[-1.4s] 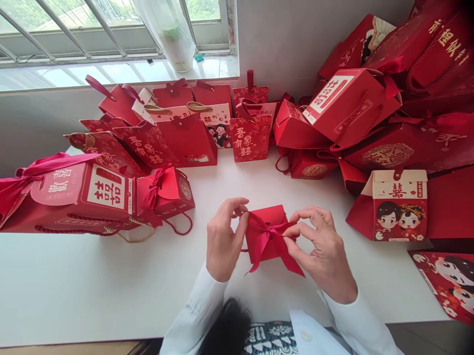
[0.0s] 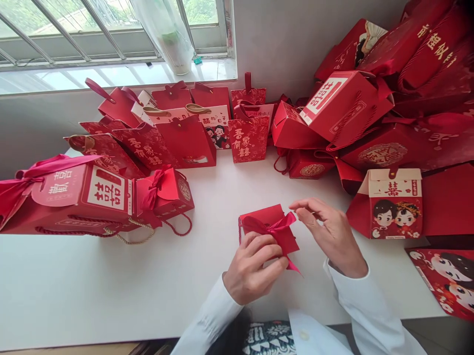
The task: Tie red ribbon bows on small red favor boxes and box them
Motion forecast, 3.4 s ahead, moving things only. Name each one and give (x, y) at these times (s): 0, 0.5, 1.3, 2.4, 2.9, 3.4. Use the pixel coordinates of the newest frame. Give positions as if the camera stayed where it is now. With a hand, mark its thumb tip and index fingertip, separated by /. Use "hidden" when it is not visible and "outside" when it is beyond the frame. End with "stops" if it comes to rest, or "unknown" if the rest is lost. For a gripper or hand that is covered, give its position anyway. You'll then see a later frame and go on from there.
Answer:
left hand: (279, 258)/(287, 264) (279, 259)/(287, 264) (259, 256)/(261, 250) (254, 261)/(270, 257) (251, 265)/(263, 270) (246, 269)/(261, 273)
right hand: (295, 209)/(291, 215) (289, 217)/(286, 225) (284, 212)/(269, 208) (280, 207)/(274, 206) (278, 206)/(273, 208) (303, 218)/(299, 204)

